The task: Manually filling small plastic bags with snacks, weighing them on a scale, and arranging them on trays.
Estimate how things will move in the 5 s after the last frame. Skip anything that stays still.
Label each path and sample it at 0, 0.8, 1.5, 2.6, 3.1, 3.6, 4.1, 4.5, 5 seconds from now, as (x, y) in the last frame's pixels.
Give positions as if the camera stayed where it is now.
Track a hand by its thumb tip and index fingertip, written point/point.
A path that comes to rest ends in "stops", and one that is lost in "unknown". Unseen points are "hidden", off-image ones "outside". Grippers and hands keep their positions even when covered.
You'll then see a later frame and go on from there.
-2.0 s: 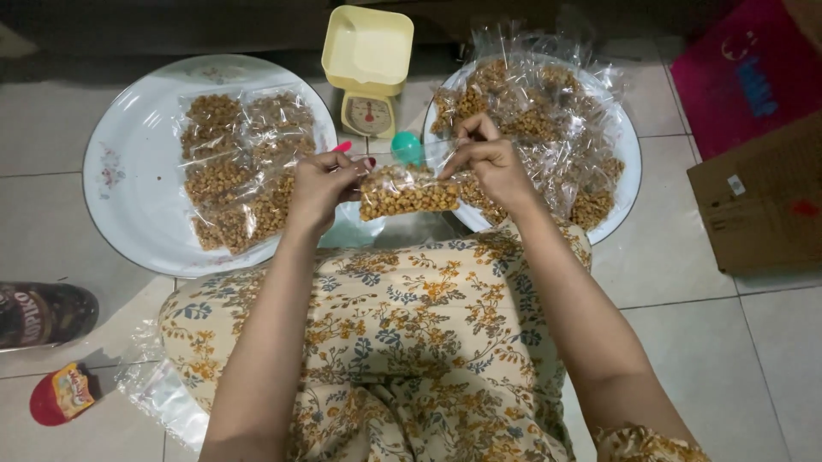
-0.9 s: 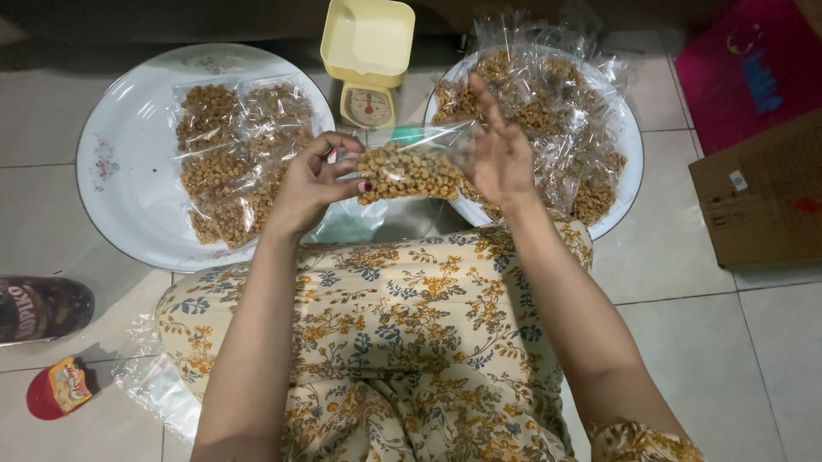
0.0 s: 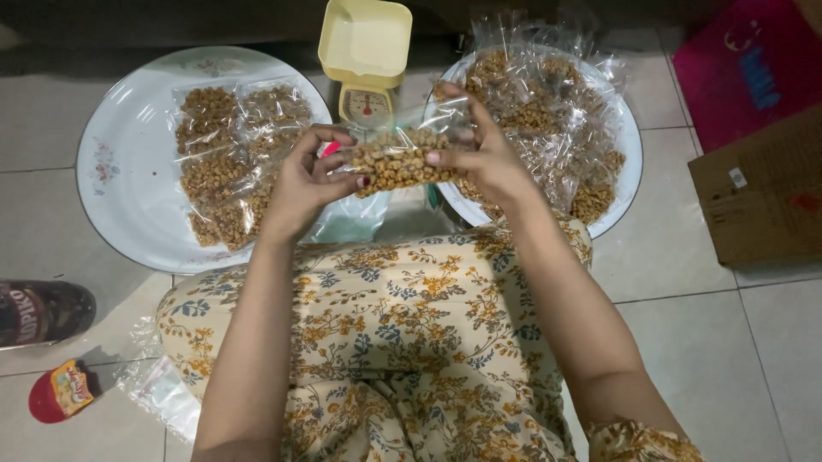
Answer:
small clear bag of golden snacks: (401, 159) (399, 154) (389, 141) (384, 162) (375, 159) (329, 172) (223, 197) (193, 203) (205, 190)
left hand: (362, 183)/(348, 147) (354, 164)/(329, 126) (387, 159)/(378, 148) (370, 190)/(365, 162) (369, 188)/(348, 143) (307, 200)/(292, 182) (199, 222)/(184, 211) (161, 223)/(148, 217) (181, 203)/(169, 205)
right hand: (433, 158)/(440, 87) (435, 158)/(436, 135) (399, 160)/(395, 123) (403, 169)/(407, 140) (400, 157)/(410, 138) (350, 168)/(354, 149) (248, 191)/(258, 165) (202, 196)/(219, 179) (207, 186)/(222, 173)

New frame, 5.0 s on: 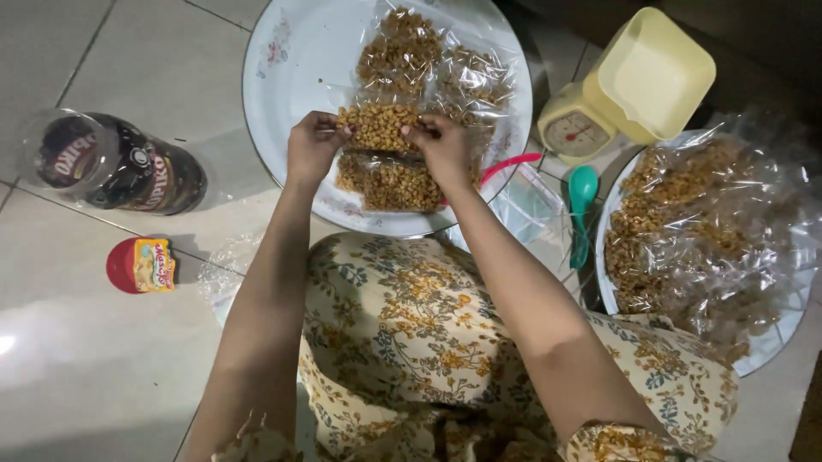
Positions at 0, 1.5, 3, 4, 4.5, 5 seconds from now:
small clear bag of golden snacks: hidden hidden (653, 217) (699, 218) (669, 263) (633, 271)
left hand: (352, 130)/(335, 122) (607, 223)/(609, 193) (647, 194)/(651, 192) (694, 193)/(690, 180) (664, 296)/(669, 240) (628, 259)/(620, 242)
right hand: (400, 132)/(415, 123) (778, 291)/(789, 291) (750, 276)/(761, 267) (743, 264)/(760, 253) (686, 276)/(695, 255) (682, 272)/(680, 268)

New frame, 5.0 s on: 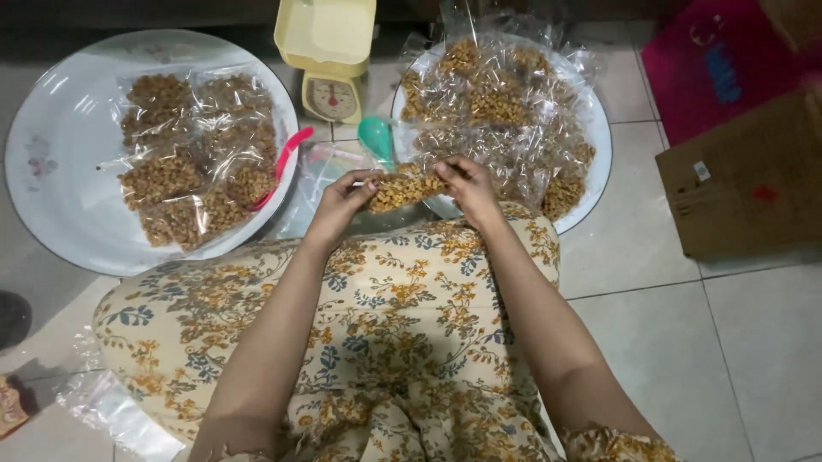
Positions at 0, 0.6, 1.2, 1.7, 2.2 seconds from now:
left hand: (379, 181)/(378, 171) (360, 175)/(371, 172) (367, 185)/(371, 177) (377, 178)/(380, 178) (352, 165)/(357, 167)
right hand: (437, 167)/(442, 165) (423, 177)/(425, 166) (435, 152)/(435, 146) (438, 156)/(433, 157) (437, 157)/(431, 159)

